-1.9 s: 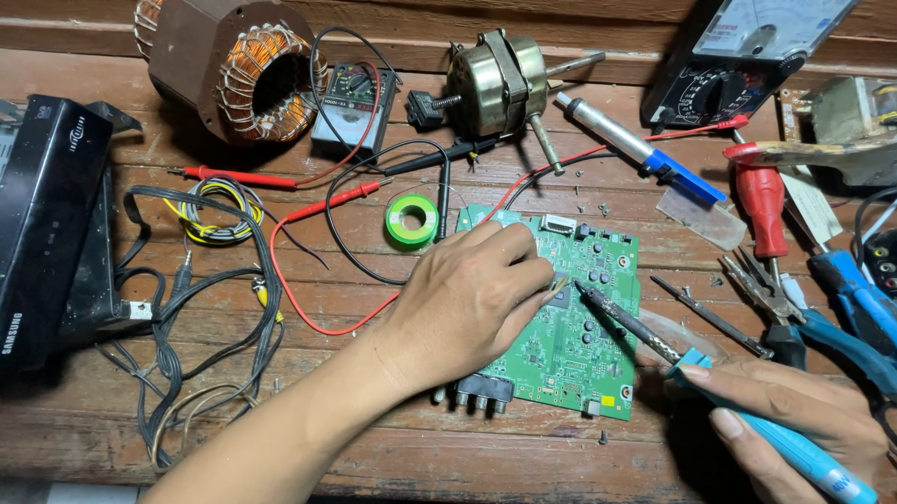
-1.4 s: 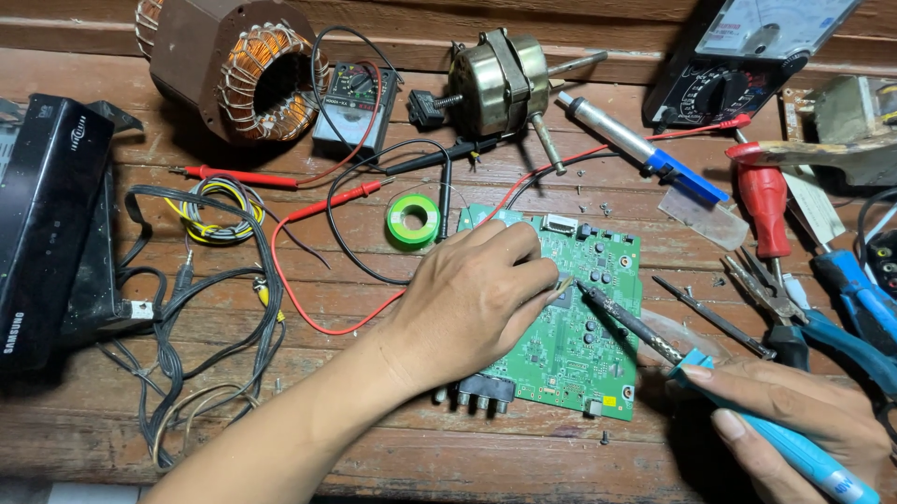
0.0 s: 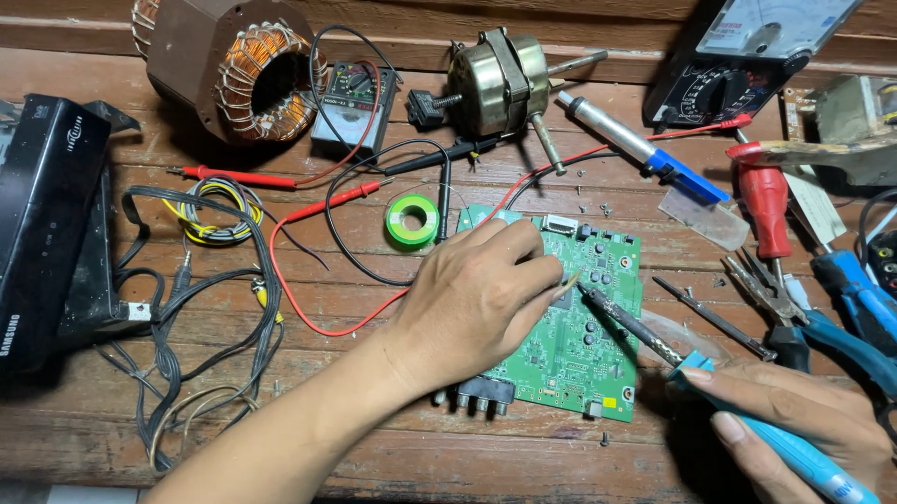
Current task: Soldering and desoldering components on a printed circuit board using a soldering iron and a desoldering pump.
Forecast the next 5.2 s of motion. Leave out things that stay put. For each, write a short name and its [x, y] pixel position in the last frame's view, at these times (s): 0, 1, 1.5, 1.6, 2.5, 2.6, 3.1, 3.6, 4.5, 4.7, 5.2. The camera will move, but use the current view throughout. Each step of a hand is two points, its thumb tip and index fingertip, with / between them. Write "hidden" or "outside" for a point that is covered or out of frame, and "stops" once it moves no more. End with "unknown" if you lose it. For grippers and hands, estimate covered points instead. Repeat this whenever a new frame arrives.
thin solder wire: [471, 218] hidden hidden hidden hidden hidden [423, 165] [418, 171] stops
left hand: [562, 288]/[536, 285] [517, 220]/[501, 214] [456, 178]/[441, 177] [451, 185]/[440, 179] [490, 212]/[460, 193] [489, 215]/[459, 195] [523, 249]/[494, 233] [526, 263]/[496, 247] stops

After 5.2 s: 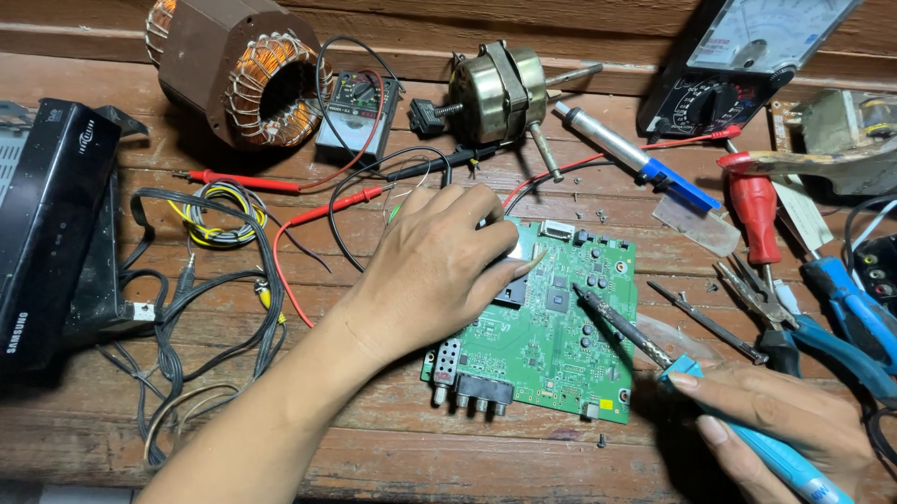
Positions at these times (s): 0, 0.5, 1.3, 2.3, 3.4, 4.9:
left hand: [528, 268]/[496, 253] [526, 265]/[494, 250] [497, 239]/[481, 220] [408, 246]/[436, 231] [531, 269]/[527, 270] [557, 287]/[535, 281]

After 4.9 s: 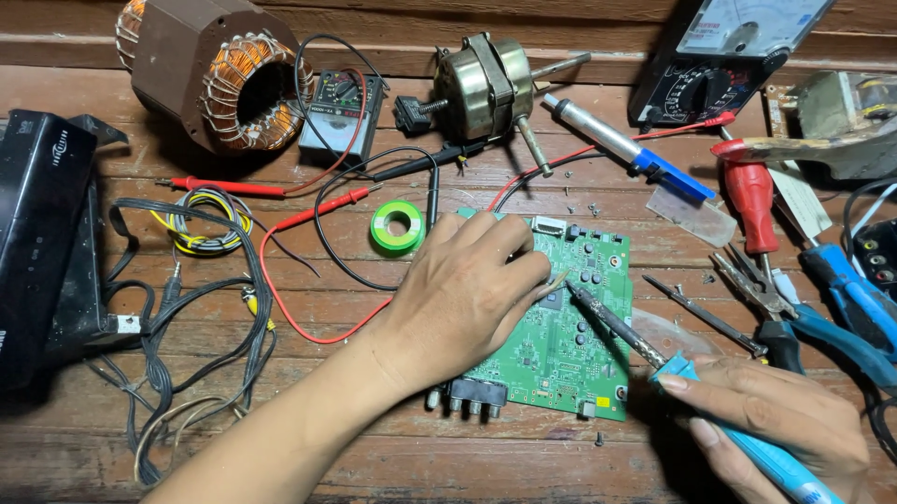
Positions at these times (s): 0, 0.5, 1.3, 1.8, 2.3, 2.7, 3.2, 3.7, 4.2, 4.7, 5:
left hand: [548, 285]/[525, 280] [531, 263]/[518, 260] [510, 252]/[499, 243] stops

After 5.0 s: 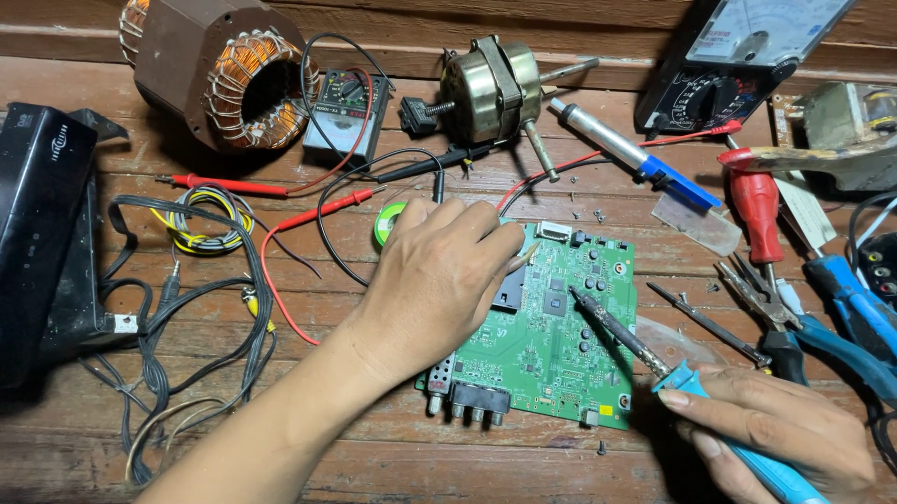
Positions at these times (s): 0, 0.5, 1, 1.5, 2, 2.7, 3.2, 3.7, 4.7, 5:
thin solder wire: [453, 188] [453, 188] hidden hidden hidden hidden [465, 196] [472, 201] stops
left hand: [517, 254]/[504, 253] [515, 255]/[503, 253] [515, 253]/[504, 252] [514, 253]/[503, 252] [519, 256]/[504, 252] [528, 267]/[514, 269] [517, 273]/[522, 279] [551, 277]/[519, 286] [508, 280]/[517, 290] [514, 276]/[519, 289]
right hand: [702, 435]/[667, 389] [702, 434]/[665, 389] [684, 431]/[660, 400] [684, 427]/[659, 401] [690, 429]/[661, 396] [705, 431]/[667, 389] [699, 429]/[664, 390] [707, 430]/[680, 379] [714, 423]/[674, 376] [713, 423]/[674, 376]

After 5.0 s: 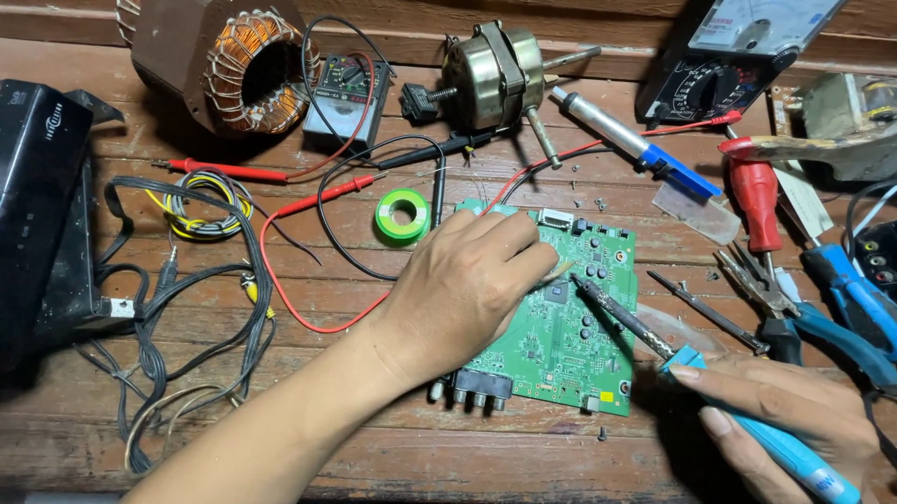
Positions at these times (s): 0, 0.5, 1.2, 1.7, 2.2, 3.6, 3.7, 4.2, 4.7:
thin solder wire: [481, 190] [480, 191] [478, 193] [462, 177] [447, 159] stops
left hand: [517, 261]/[522, 274] [538, 257]/[524, 272] [527, 262]/[527, 273] [510, 250]/[515, 245] [515, 234]/[507, 240] stops
right hand: [714, 408]/[675, 362] [710, 410]/[676, 367] [707, 415]/[674, 367] [706, 424]/[675, 372] stops

